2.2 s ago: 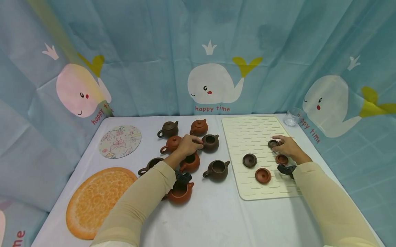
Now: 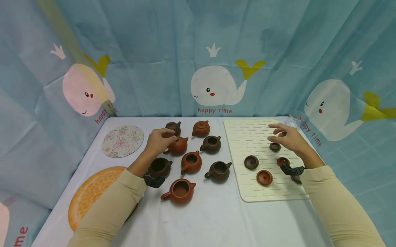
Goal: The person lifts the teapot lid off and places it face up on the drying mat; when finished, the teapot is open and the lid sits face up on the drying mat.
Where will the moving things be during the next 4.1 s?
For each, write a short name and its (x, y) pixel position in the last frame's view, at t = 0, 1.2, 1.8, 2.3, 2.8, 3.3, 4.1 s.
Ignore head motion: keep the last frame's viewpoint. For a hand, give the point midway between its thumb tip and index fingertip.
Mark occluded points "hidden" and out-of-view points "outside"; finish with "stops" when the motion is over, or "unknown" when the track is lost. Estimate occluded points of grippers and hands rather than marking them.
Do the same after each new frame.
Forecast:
left hand: (171, 135) (162, 146) stops
right hand: (266, 132) (235, 126) (217, 127) (202, 129) (193, 131) (182, 134) (172, 140)

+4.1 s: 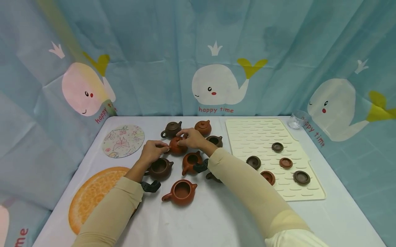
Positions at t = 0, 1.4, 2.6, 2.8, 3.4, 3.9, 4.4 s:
red clay teapot lid: (178, 141) (178, 139) (182, 137) (182, 136) (182, 135) (184, 134) (190, 132)
right hand: (173, 140) (176, 137) (179, 130) (179, 132) (178, 134) (179, 133) (185, 132)

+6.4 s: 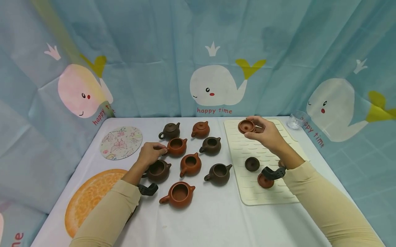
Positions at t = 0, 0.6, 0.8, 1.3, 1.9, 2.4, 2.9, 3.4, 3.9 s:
red clay teapot lid: (246, 126) (251, 133) (251, 136) (251, 141) (249, 145) stops
right hand: (243, 127) (247, 133) (248, 136) (248, 142) (246, 144) (246, 144) (247, 144) (249, 142) (253, 137)

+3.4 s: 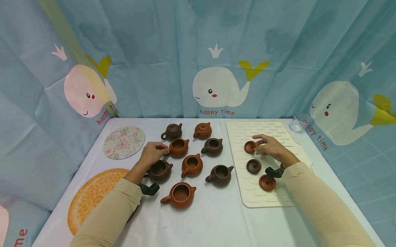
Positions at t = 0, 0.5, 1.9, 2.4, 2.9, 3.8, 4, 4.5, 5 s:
left hand: (163, 150) (162, 145) (182, 132) (188, 129) (190, 130) (192, 134) stops
right hand: (251, 144) (255, 139) (223, 125) (212, 121) (203, 122) (198, 125) stops

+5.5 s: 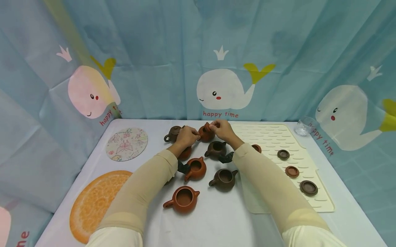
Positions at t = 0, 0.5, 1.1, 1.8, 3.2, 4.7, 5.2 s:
small red clay teapot lid: (209, 127) (211, 126) (216, 127) (219, 127) (240, 123) (282, 132) (282, 139)
right hand: (207, 126) (210, 128) (214, 124) (214, 127) (236, 123) (278, 131) (278, 138)

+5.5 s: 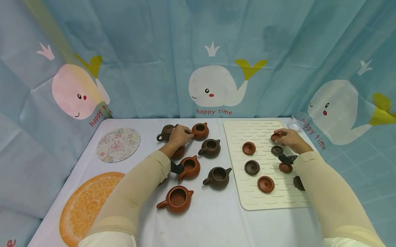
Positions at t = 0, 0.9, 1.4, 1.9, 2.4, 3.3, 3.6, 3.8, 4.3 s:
left hand: (189, 135) (189, 134) (189, 134) (188, 130) (182, 125) (164, 126) (159, 128) (156, 130) (155, 134)
right hand: (273, 137) (274, 138) (279, 134) (280, 128) (275, 124) (261, 120) (255, 119) (249, 116) (228, 111)

